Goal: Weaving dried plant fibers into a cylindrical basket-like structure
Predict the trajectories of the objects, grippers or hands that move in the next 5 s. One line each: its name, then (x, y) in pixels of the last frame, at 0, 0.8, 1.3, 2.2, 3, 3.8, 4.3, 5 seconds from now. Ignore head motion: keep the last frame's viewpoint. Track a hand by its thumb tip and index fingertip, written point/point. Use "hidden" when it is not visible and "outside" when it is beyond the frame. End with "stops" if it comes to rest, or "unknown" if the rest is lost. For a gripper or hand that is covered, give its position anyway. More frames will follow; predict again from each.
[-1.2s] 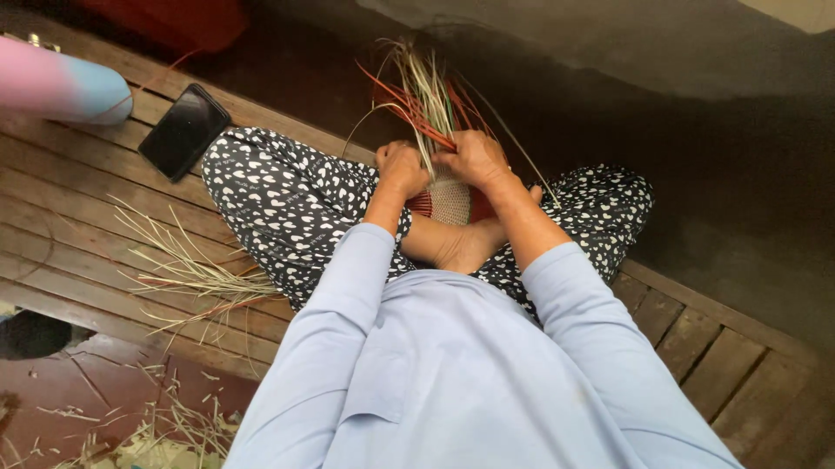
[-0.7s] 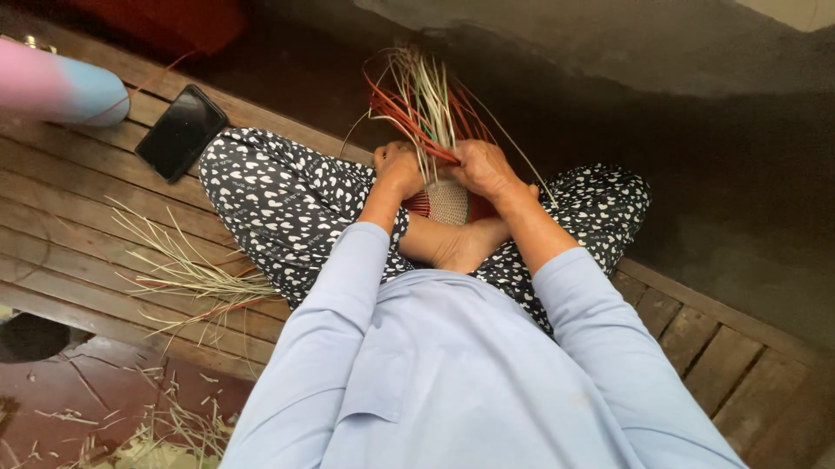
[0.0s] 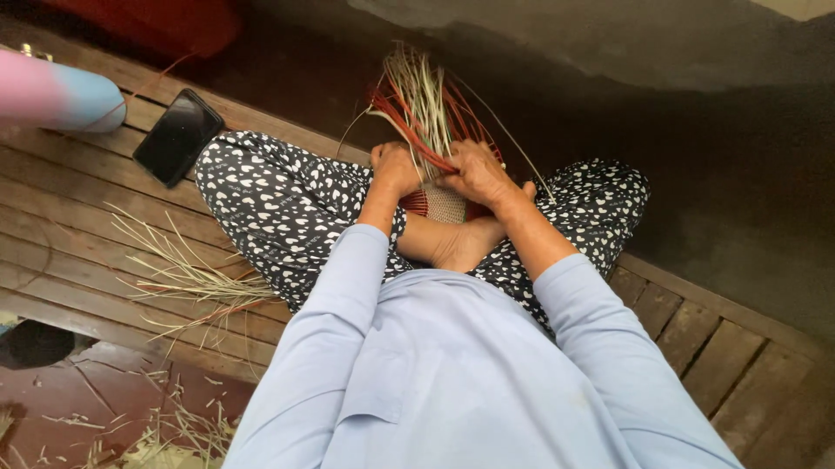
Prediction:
bunch of red fiber strands: (415, 138) (421, 126) (422, 126) (413, 104) (426, 120) (428, 124) (428, 135) (431, 131)
right hand: (437, 181)/(442, 171) (444, 163)/(449, 160) (436, 169)/(447, 163) (435, 141)/(438, 129) (445, 158)/(451, 153) (446, 165)/(453, 159) (451, 178)/(458, 171) (452, 178)/(458, 170)

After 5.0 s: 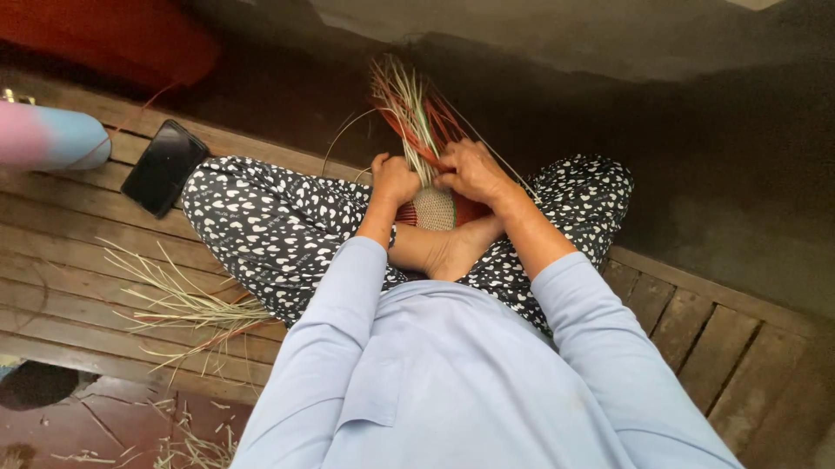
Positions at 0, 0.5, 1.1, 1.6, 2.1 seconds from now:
bunch of red fiber strands: (411, 139) (420, 127) (415, 144) (422, 120) (421, 125)
left hand: (415, 175)/(413, 178) (429, 171)/(423, 176) (427, 168)/(419, 179) (432, 167)/(426, 174) (434, 173)/(430, 174)
right hand: (436, 184)/(441, 176) (434, 161)/(439, 157) (438, 186)/(450, 180) (439, 161)/(448, 155) (446, 165)/(448, 160)

